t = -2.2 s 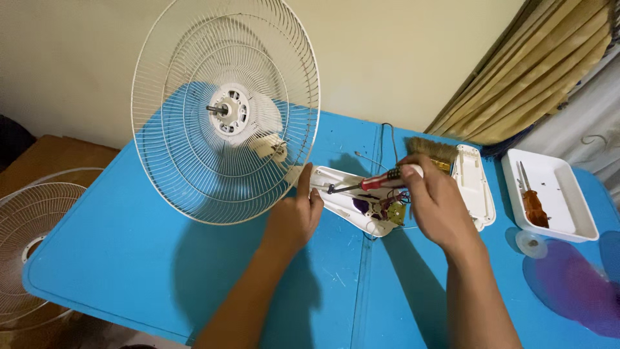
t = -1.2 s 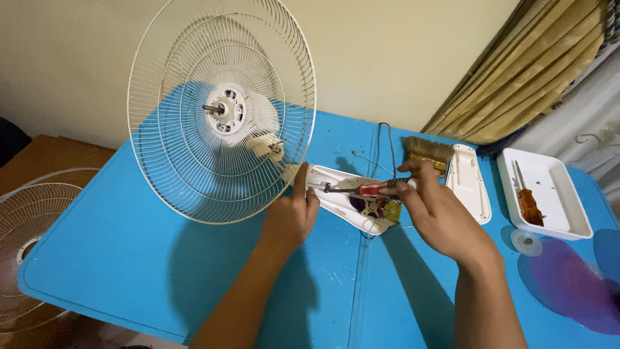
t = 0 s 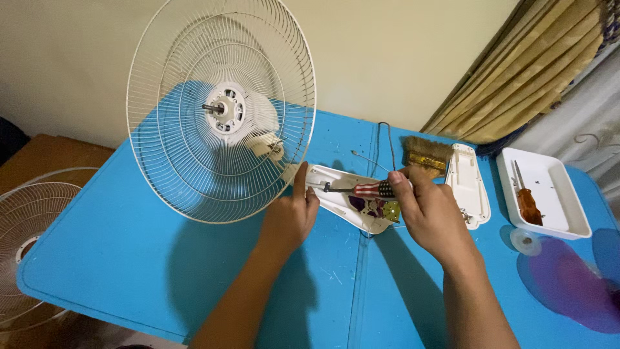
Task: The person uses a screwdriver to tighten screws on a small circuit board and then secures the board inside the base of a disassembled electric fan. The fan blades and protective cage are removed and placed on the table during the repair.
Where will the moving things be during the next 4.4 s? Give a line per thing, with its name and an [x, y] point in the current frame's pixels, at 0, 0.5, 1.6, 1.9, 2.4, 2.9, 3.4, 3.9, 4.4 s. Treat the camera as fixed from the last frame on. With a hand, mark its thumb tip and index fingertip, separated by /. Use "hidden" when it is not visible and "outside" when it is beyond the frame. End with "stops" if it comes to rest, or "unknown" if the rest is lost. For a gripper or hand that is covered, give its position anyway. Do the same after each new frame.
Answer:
flag-patterned screwdriver: [373, 190] [372, 189] [380, 190] [378, 187] [375, 187] [377, 191] [395, 188] [412, 196] hidden
right hand: [395, 175]/[397, 183] [402, 178]/[400, 169] [414, 169]/[413, 193] [405, 176]/[407, 177] [404, 174]/[403, 180] [407, 182]/[403, 182] [420, 169]/[421, 165] [399, 193]/[396, 192] [323, 194]/[333, 191]

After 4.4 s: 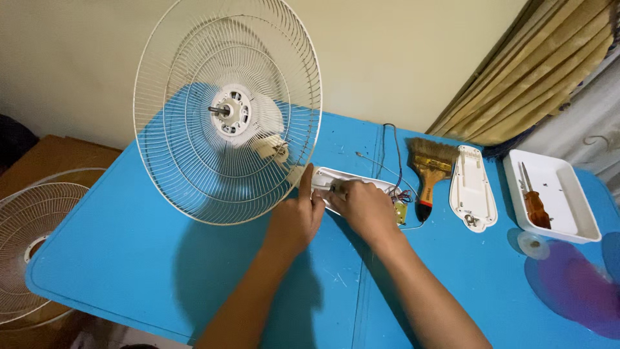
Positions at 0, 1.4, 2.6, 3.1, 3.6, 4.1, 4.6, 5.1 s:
flag-patterned screwdriver: hidden hidden [388, 183] [385, 192] [381, 201] stops
right hand: [328, 197]/[338, 194] [359, 191]/[361, 182] [425, 168]/[424, 167] [406, 191]/[407, 178] [414, 197]/[422, 212] [393, 211]/[401, 174] [401, 204]/[413, 180] [399, 193]/[407, 185]

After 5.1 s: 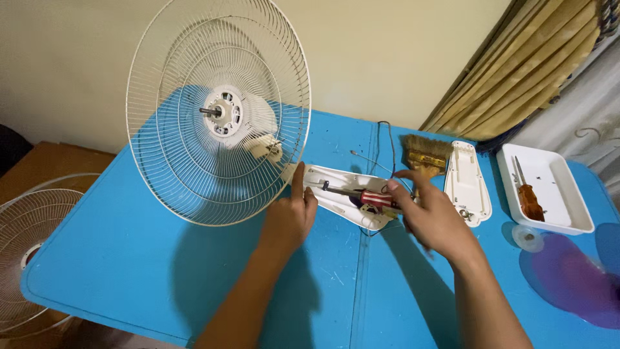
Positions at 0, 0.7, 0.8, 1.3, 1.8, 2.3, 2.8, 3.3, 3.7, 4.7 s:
flag-patterned screwdriver: [374, 199] [378, 194] [383, 192] [367, 198] [367, 192] [387, 194] [402, 196] [407, 243] [377, 252] hidden
right hand: [391, 187]/[399, 179] [394, 204]/[391, 184] [398, 201]/[395, 188] [379, 213]/[377, 189] [382, 206]/[382, 184] [403, 197]/[406, 193] [435, 169]/[431, 176] [386, 188]/[386, 177] [334, 198]/[337, 199] [327, 190]/[335, 192]

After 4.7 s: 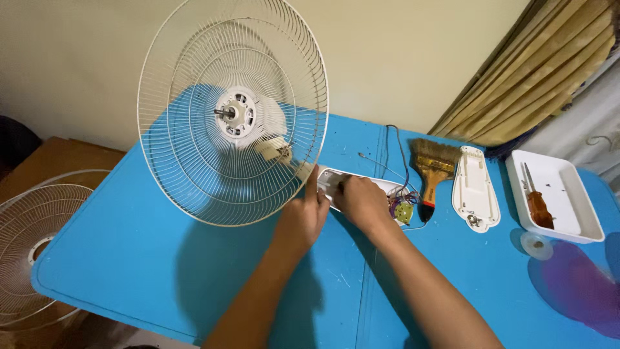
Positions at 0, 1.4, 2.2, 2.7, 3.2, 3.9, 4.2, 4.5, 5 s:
flag-patterned screwdriver: hidden hidden hidden [411, 217] [396, 190] stops
right hand: [337, 192]/[345, 194] [337, 192]/[341, 191] [339, 196]/[340, 192] [420, 200]/[414, 177] [423, 185]/[420, 180] stops

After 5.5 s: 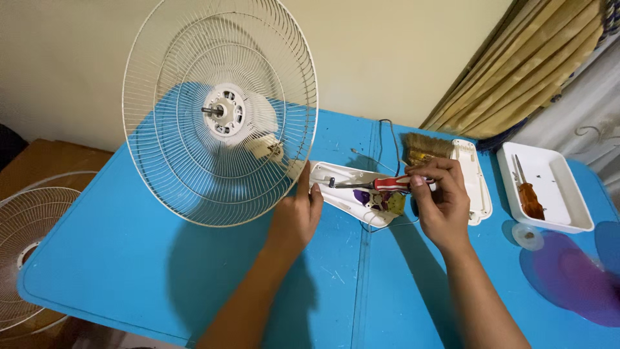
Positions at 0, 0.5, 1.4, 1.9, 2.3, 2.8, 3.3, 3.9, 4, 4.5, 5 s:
flag-patterned screwdriver: [386, 183] [385, 184] [370, 192] [381, 186] [380, 187] [373, 191] stops
right hand: [415, 179]/[413, 176] [415, 179]/[411, 175] [387, 194]/[386, 186] [406, 185]/[405, 180] [404, 186]/[402, 182] [390, 205]/[397, 172] [393, 199]/[404, 184] [388, 197]/[407, 195] [396, 196]/[409, 196] [394, 197]/[404, 174] [393, 192]/[403, 169]

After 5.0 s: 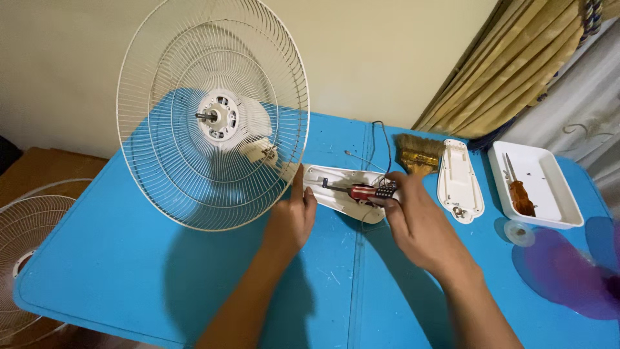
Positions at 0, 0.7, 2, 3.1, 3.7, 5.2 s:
right hand: [383, 192]/[392, 169] [384, 199]/[397, 190] [385, 200]/[399, 197] [377, 201]/[383, 184] [369, 209]/[386, 196] [374, 207]/[389, 194]

